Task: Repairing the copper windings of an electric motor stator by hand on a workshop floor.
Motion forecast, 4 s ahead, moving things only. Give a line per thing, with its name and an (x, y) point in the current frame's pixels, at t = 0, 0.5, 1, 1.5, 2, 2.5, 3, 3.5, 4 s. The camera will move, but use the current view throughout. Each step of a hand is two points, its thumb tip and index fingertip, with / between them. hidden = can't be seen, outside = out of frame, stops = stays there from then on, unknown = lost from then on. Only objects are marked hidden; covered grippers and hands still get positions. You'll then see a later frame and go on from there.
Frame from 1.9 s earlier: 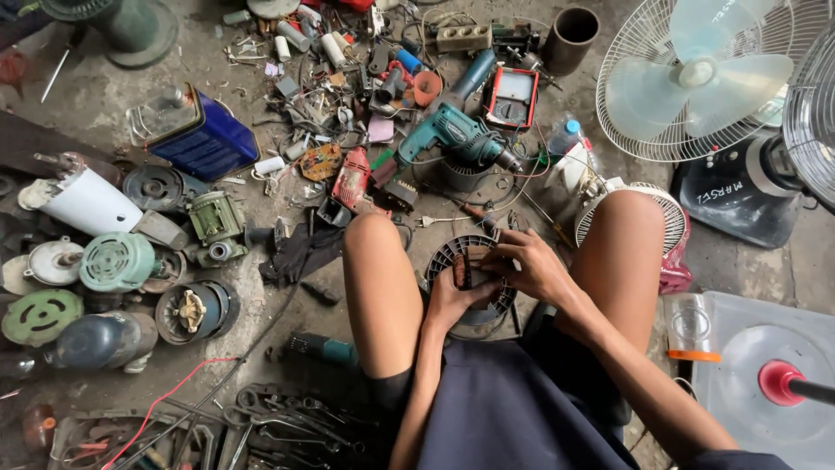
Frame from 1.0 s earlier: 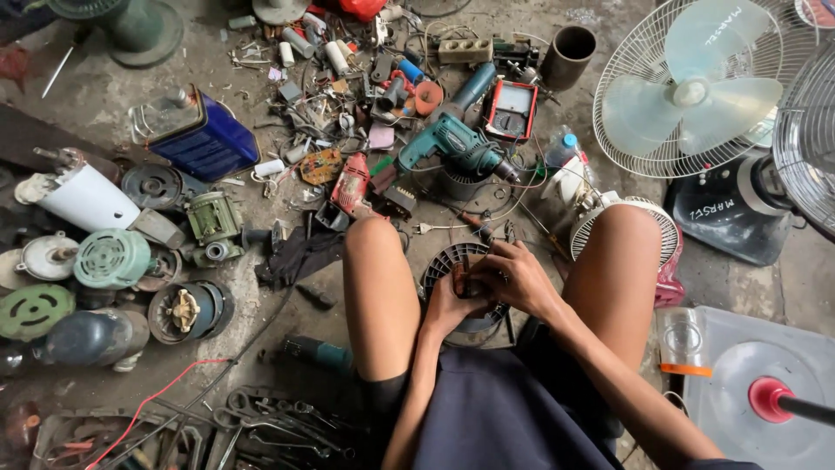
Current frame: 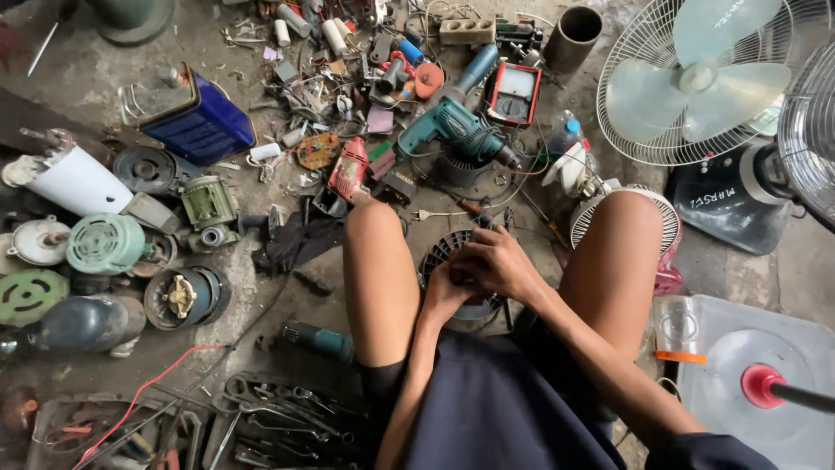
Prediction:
small folded piece of brown sandpaper: hidden hidden (487, 266) (498, 266) (523, 241) (512, 249) (500, 251) stops
left hand: (488, 286)/(464, 286) (491, 288)/(466, 285) (500, 287)/(486, 271) (492, 292)/(476, 277) (491, 294)/(483, 264) (501, 292)/(486, 266) (507, 278)/(470, 281) (497, 280)/(485, 259) (500, 283)/(484, 261)
right hand: (457, 265)/(459, 261) (488, 286)/(486, 261) (485, 270)/(486, 267) (468, 269)/(470, 267) (510, 230)/(512, 230) (510, 241)/(504, 239) (502, 247)/(495, 241) (494, 240)/(489, 228) (496, 238)/(498, 233)

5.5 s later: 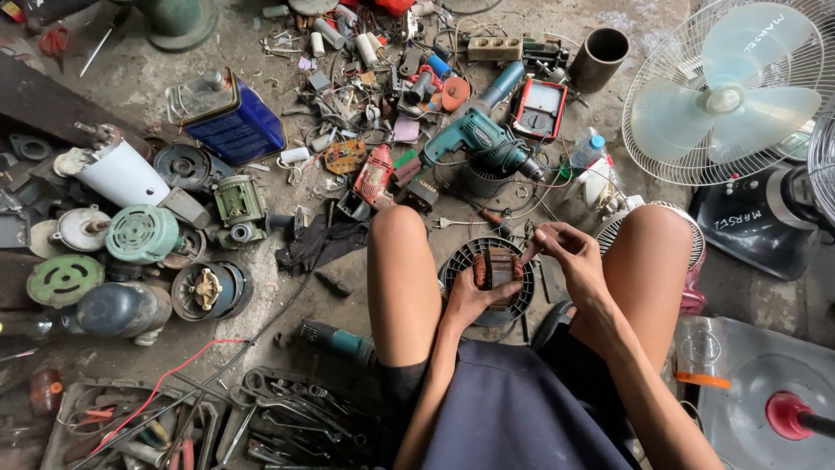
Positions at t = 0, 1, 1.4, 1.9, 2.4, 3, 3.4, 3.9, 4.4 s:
motor stator with copper windings: (497, 269) (497, 268) (498, 273) (504, 268) (494, 275) (479, 266) (488, 282) (483, 270) (496, 269)
small folded piece of brown sandpaper: (530, 252) (525, 254) (530, 241) (574, 239) (455, 234) (439, 218) (440, 232) (481, 165) (537, 190)
left hand: (527, 287)/(513, 267) (522, 287)/(510, 267) (529, 288)/(516, 268) (520, 287)/(493, 283) (512, 293)/(506, 273) (508, 280)/(487, 267) (500, 270)/(482, 256) (506, 278)/(493, 262) (519, 279)/(511, 264)
right hand: (530, 233)/(531, 229) (534, 227)/(538, 237) (540, 218)/(530, 243) (576, 212)/(573, 210) (520, 235)/(525, 241) (449, 253)/(456, 235) (450, 258)/(458, 258) (476, 203)/(471, 188) (529, 219)/(530, 214)

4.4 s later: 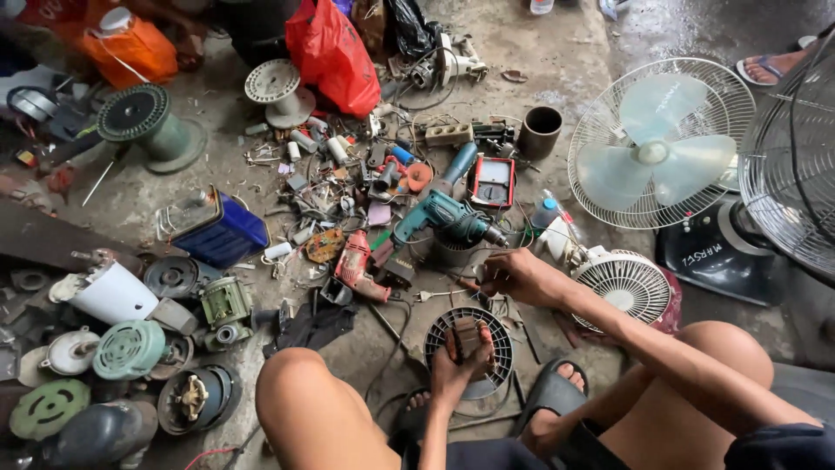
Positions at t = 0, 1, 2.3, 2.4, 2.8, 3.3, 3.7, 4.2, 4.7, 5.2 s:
motor stator with copper windings: (467, 341) (472, 347) (472, 371) (468, 366) (463, 350) (472, 362) stops
small folded piece of brown sandpaper: (470, 282) (481, 371) (460, 348) (456, 340) (441, 350) (438, 323) (435, 342) (446, 359) stops
left hand: (490, 349)/(482, 333) (499, 359)/(483, 355) (503, 389)/(487, 373) (509, 379)/(493, 361) (500, 364)/(483, 351) (496, 382)/(475, 346) (506, 381)/(479, 353) (506, 388)/(483, 364) (499, 379)/(481, 365) (504, 380)/(485, 362)
right hand: (488, 290)/(489, 285) (520, 307)/(506, 289) (480, 343)/(477, 341) (480, 340)/(478, 336) (476, 352)/(475, 341) (487, 315)/(490, 308) (487, 337)/(495, 328) (484, 373)/(488, 360) (488, 367)/(494, 355) (492, 370)/(492, 360)

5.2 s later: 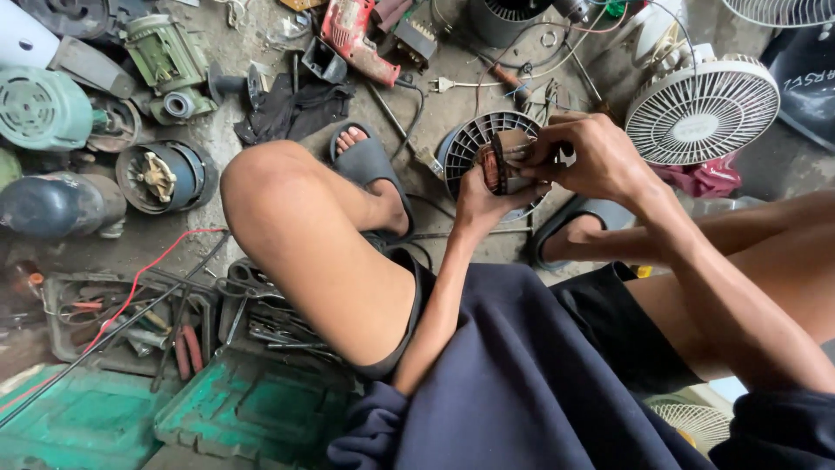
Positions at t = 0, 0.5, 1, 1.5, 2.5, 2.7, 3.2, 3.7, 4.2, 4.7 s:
motor stator with copper windings: (509, 163) (507, 168) (504, 167) (504, 162) (507, 141) stops
left hand: (551, 190)/(529, 164) (546, 186)/(523, 160) (548, 186)/(525, 160) (533, 192)/(515, 172) (533, 171)/(512, 155) (537, 170)/(516, 155) (542, 174)/(522, 153) (545, 171)/(517, 157) (530, 167)/(507, 160) (528, 172)/(494, 165)
right hand: (534, 175)/(538, 163) (532, 178)/(536, 165) (533, 177)/(536, 163) (517, 176)/(519, 163) (518, 154)/(529, 135) (514, 158)/(524, 139) (516, 163)/(529, 146) (511, 128)/(527, 117) (513, 145)/(529, 133) (516, 145)/(531, 127)

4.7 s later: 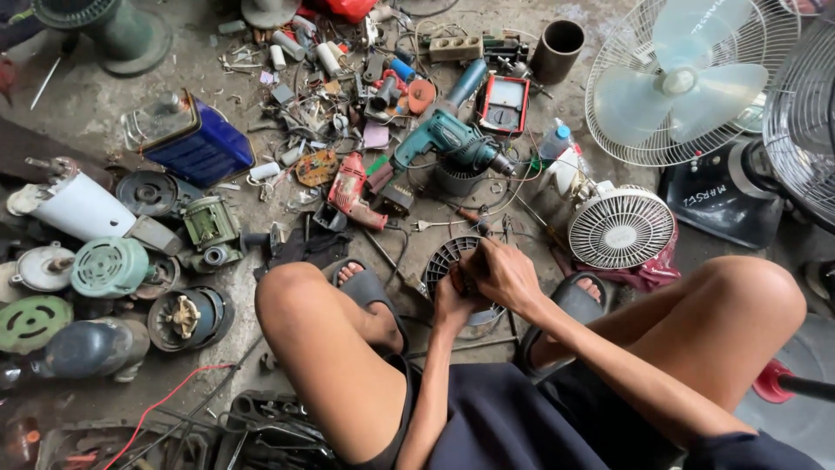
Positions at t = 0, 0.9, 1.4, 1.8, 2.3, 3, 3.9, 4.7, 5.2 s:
left hand: (490, 294)/(463, 291) (495, 291)/(477, 279) (488, 278)/(475, 281) (479, 275)/(475, 281) (481, 282)/(473, 284) (511, 283)/(492, 265) stops
right hand: (476, 272)/(484, 259) (478, 259)/(489, 251) (465, 261)/(480, 252) (478, 268)/(490, 257) (464, 252)/(477, 244) (491, 235)/(490, 232) (489, 242)/(495, 238) (488, 237)/(514, 239) (486, 242)/(500, 238)

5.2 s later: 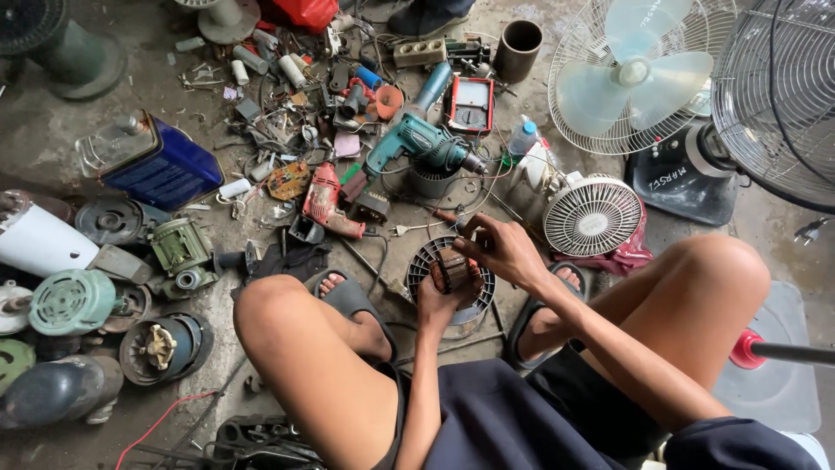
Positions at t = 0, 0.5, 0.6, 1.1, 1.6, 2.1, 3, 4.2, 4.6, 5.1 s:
motor stator with copper windings: (454, 269) (454, 267) (453, 267) (452, 266) (450, 270) (453, 287) (446, 289) stops
small folded piece of brown sandpaper: (461, 240) (462, 245) (461, 244) (455, 248) (467, 244) (464, 280) hidden hidden hidden hidden
left hand: (480, 283)/(465, 271) (480, 285)/(467, 271) (481, 283)/(468, 270) (484, 280)/(469, 267) (481, 284)/(465, 274) (485, 296)/(469, 281) (474, 301)/(447, 304) (472, 298)/(455, 292) (477, 302)/(455, 291) (476, 306)/(458, 298)
right hand: (456, 246)/(470, 240) (465, 247)/(460, 243) (465, 252)/(458, 246) (468, 250)/(465, 240) (468, 245)/(474, 240) (469, 287)/(479, 277) (440, 271)/(454, 258) (447, 273)/(459, 271) (443, 268)/(455, 264) (450, 262)/(463, 262)

